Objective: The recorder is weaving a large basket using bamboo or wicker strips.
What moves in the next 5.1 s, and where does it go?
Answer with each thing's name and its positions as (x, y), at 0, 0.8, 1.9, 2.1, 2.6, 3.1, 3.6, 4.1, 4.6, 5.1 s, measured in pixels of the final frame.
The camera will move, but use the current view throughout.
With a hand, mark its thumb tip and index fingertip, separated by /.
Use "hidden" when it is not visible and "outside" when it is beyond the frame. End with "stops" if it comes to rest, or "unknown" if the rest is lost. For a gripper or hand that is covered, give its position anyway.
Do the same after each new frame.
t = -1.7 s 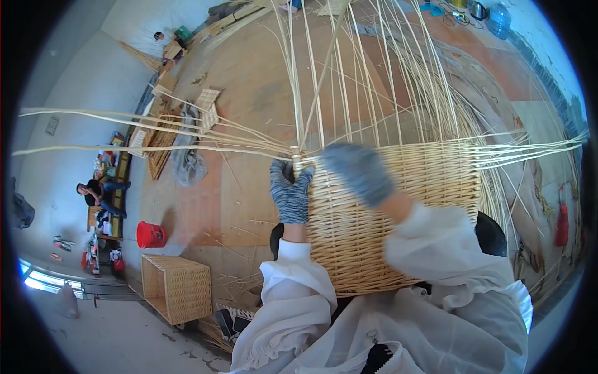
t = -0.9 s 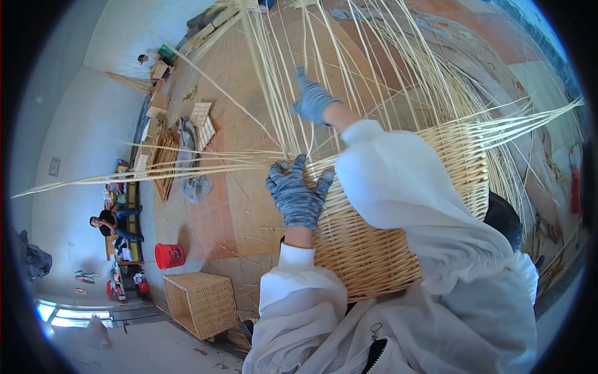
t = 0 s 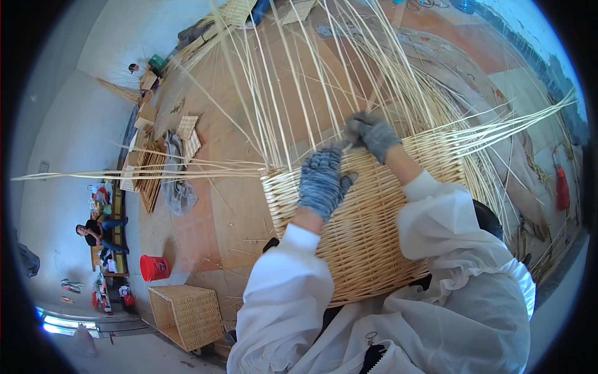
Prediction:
unfinished wicker basket: (366, 215) (379, 209) (340, 222) (349, 220) (360, 219) (358, 220) (362, 215) (368, 212) (353, 218) (355, 220)
left hand: (353, 168)/(341, 147) (400, 157)/(381, 139) (286, 189)/(276, 181) (285, 187)/(274, 177) (286, 183)/(270, 179) (338, 169)/(311, 146) (358, 162)/(333, 139) (374, 164)/(348, 145) (287, 180)/(270, 172) (280, 179)/(269, 170)
right hand: (349, 117)/(346, 114) (442, 119)/(443, 106) (302, 127)/(300, 125) (329, 149)/(319, 147) (307, 126)/(299, 128) (320, 102)/(320, 95) (378, 111)/(376, 112) (457, 121)/(454, 121) (296, 179)/(294, 173) (242, 186)/(244, 174)

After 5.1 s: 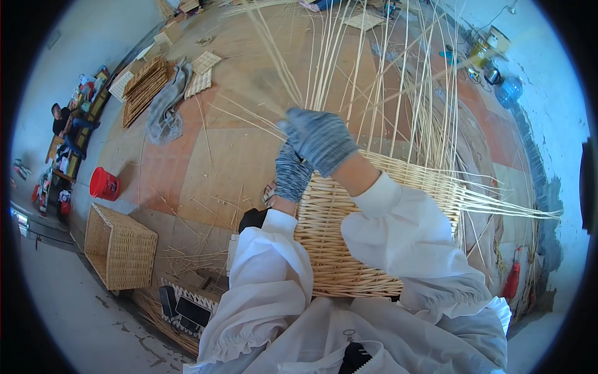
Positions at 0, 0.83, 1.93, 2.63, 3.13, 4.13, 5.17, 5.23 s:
unfinished wicker basket: (369, 223) (373, 213) (367, 219) (340, 238) (333, 205) (374, 223) (371, 218) (366, 217)
left hand: (318, 153)/(308, 139) (348, 162)/(337, 138) (405, 175)/(391, 150) (327, 190)/(313, 173) (322, 161)/(301, 142) (346, 167)/(340, 143) (377, 168)/(369, 144) (342, 159)/(327, 139)
right hand: (290, 139)/(295, 129) (393, 120)/(395, 110) (452, 178)/(459, 168) (281, 167)/(280, 163) (302, 151)/(295, 155) (407, 144)/(399, 140) (448, 170)/(446, 162) (435, 160)/(432, 152)

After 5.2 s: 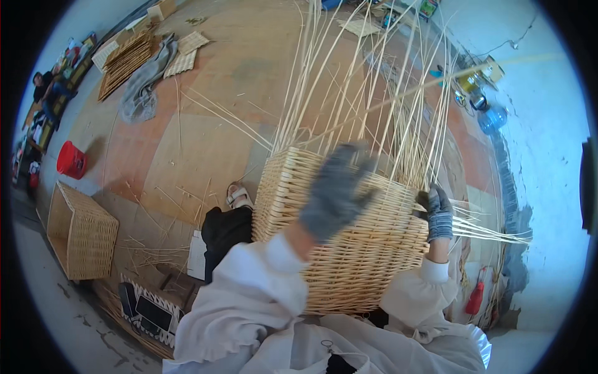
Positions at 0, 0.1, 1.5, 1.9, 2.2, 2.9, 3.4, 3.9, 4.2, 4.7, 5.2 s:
unfinished wicker basket: (341, 232) (337, 233) (334, 232) (347, 235) (326, 231) (283, 219) (286, 220) (306, 230) (324, 234) (336, 236) (325, 237)
left hand: (356, 183)/(349, 156) (318, 171)/(303, 146) (290, 148)/(282, 145) (369, 186)/(356, 158) (348, 185)/(343, 154) (295, 167)/(282, 145) (296, 166)/(282, 143) (303, 164)/(297, 139) (302, 154)/(293, 143) (303, 158)/(284, 143) (292, 165)/(284, 140)
right hand: (428, 189)/(425, 180) (418, 179)/(414, 169) (375, 138)/(373, 135) (370, 134)/(372, 117) (409, 195)/(410, 186) (300, 130)/(304, 121) (327, 146)/(331, 130) (302, 139)/(303, 137) (374, 164)/(370, 163) (382, 151)/(383, 142) (268, 127)/(272, 124)

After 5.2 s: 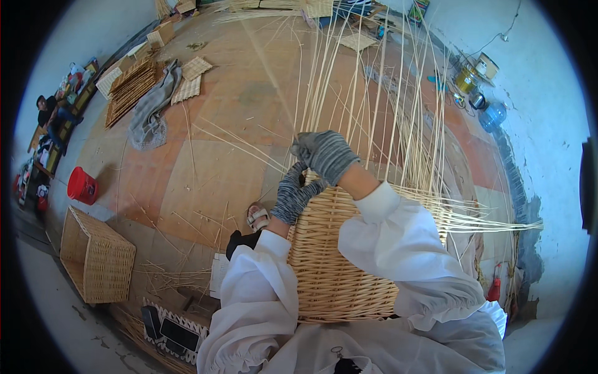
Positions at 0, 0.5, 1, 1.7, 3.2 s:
unfinished wicker basket: (355, 248) (353, 242) (359, 245) (367, 253) (366, 268)
left hand: (323, 184)/(314, 162) (320, 164)/(320, 163) (316, 167)/(321, 168) (309, 170)/(307, 172) (314, 195)/(306, 194)
right hand: (301, 150)/(305, 147) (355, 167)/(346, 168) (380, 176)/(380, 165) (343, 196)/(349, 182) (329, 204)/(340, 199)

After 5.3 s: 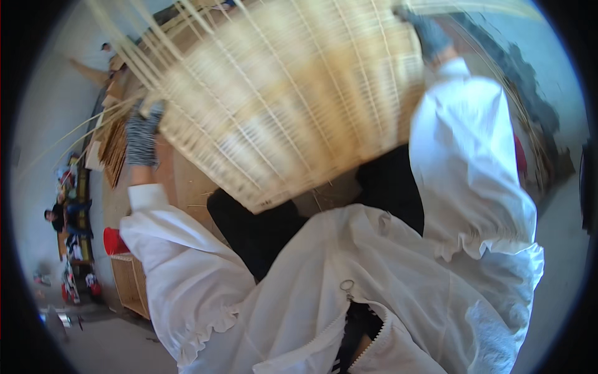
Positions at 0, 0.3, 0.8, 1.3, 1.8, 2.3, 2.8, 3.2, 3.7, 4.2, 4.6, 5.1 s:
unfinished wicker basket: (294, 98) (294, 79) (286, 89) (313, 85) (375, 68) (336, 89) (291, 110) (294, 106) (310, 123) (300, 134) (303, 133) (285, 112)
left hand: (163, 103)/(155, 93) (161, 110)/(150, 101) (181, 118)/(168, 103) (464, 54)/outside outside (169, 49)/(180, 39) (146, 85)/(157, 75) (156, 92)/(168, 85) (184, 85)/(198, 84) (196, 89)/(207, 91) (207, 91)/(214, 89) (166, 117)/(172, 120)
right hand: (403, 16)/(393, 14) outside (439, 56)/(432, 46) (434, 79)/(442, 48) (458, 44)/(460, 40) (469, 63)/(464, 65) (372, 0)/(360, 12) (356, 0)/(352, 9) (347, 24)/(349, 26) (349, 44)/(349, 58) (355, 44)/(354, 57) (350, 16)/(346, 26)

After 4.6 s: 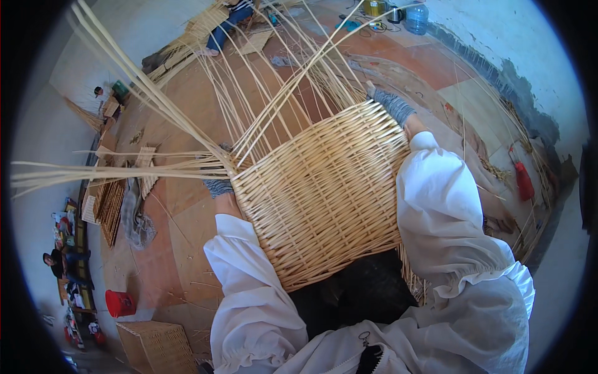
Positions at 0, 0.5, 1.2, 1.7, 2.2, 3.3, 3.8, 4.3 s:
unfinished wicker basket: (322, 194) (311, 180) (309, 186) (316, 188) (334, 198) (298, 186) (306, 209) (316, 201)
left hand: (204, 152)/(213, 150) (162, 190)/(170, 193) (269, 167)/(262, 157) (286, 151)/(276, 139) (283, 229)/(267, 221) (254, 184)/(242, 170) (250, 189)/(236, 173) (237, 192)/(223, 177)
right hand: (366, 86)/(365, 101) (374, 58)/(367, 69) (310, 108)/(310, 93) (318, 107)/(323, 94) (395, 148)/(399, 143) (225, 102)/(230, 100) (215, 177)/(214, 176) (324, 117)/(322, 118)

